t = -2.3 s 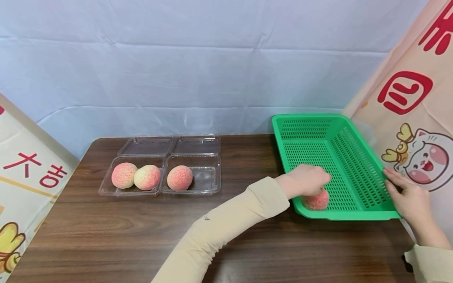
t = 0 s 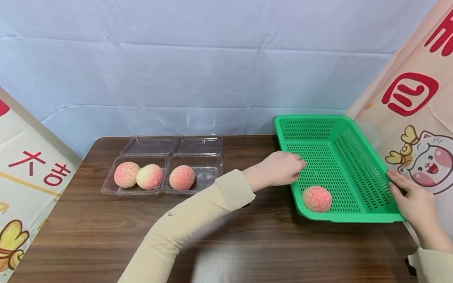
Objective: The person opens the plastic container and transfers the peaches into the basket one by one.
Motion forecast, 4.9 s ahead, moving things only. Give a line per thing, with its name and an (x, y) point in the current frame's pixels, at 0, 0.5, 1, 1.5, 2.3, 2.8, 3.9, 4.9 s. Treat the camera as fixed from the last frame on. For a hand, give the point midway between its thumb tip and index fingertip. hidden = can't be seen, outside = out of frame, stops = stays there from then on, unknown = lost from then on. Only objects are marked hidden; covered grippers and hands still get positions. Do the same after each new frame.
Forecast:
left hand: (301, 172) (295, 170) (290, 168) (284, 168) (274, 170) (268, 172) (258, 175) (250, 175)

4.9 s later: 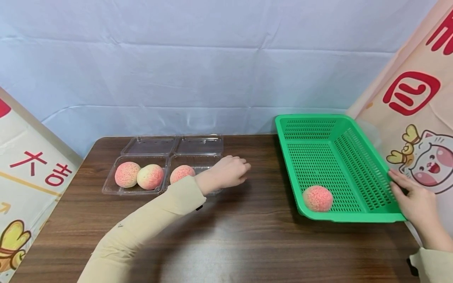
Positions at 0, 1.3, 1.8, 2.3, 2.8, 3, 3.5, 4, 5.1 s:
left hand: (250, 175) (238, 174) (232, 172) (227, 172) (221, 171) (220, 171) (214, 172) (211, 172) (200, 172)

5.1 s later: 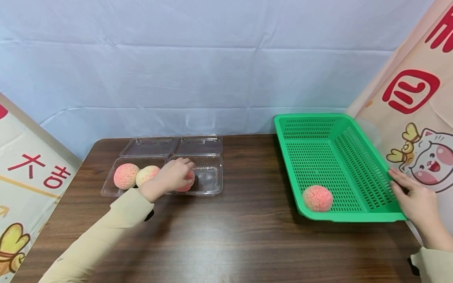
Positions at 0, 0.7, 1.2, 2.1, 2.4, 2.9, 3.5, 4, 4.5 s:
pink and yellow peach: (183, 179) (183, 179) (183, 177) (187, 176) (187, 176) (187, 173) (186, 171) stops

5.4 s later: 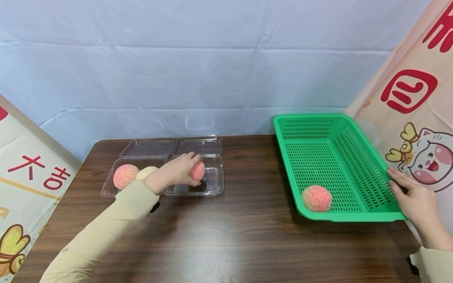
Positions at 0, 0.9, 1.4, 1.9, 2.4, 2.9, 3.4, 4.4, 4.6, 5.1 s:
pink and yellow peach: (193, 170) (200, 169) (204, 168) (208, 169) (211, 169) (214, 168) (218, 169) (227, 169) (229, 169) (233, 170)
left hand: (206, 172) (213, 171) (217, 171) (221, 170) (223, 170) (226, 171) (231, 170) (239, 171) (241, 172) (245, 173)

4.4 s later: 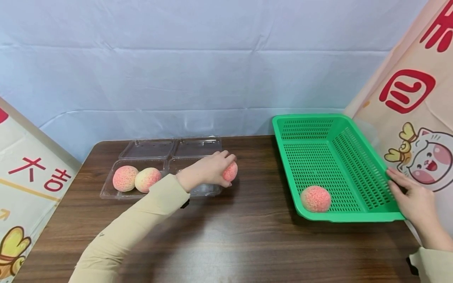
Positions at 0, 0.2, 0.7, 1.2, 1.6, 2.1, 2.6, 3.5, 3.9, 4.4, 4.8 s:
pink and yellow peach: (226, 170) (228, 170) (232, 171) (237, 171) (241, 172) (246, 172) (251, 171) (259, 172) (264, 170) (269, 168) (273, 165)
left hand: (238, 172) (240, 173) (244, 174) (249, 174) (253, 175) (258, 175) (262, 175) (270, 175) (275, 173) (281, 172) (284, 169)

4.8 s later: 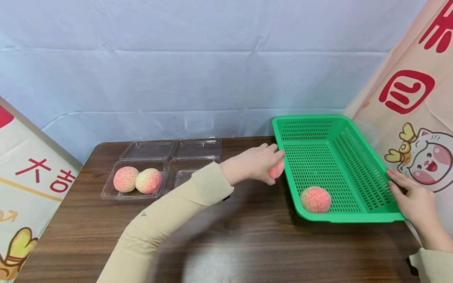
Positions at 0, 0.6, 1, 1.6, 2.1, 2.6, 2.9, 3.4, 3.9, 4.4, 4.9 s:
pink and yellow peach: (273, 166) (278, 163) (284, 162) (289, 160) (293, 159) (302, 159) (306, 161) (311, 163) (312, 166) (312, 171) (311, 176)
left hand: (284, 170) (290, 165) (296, 164) (301, 161) (305, 160) (311, 160) (316, 161) (322, 164) (324, 169) (325, 175) (324, 179)

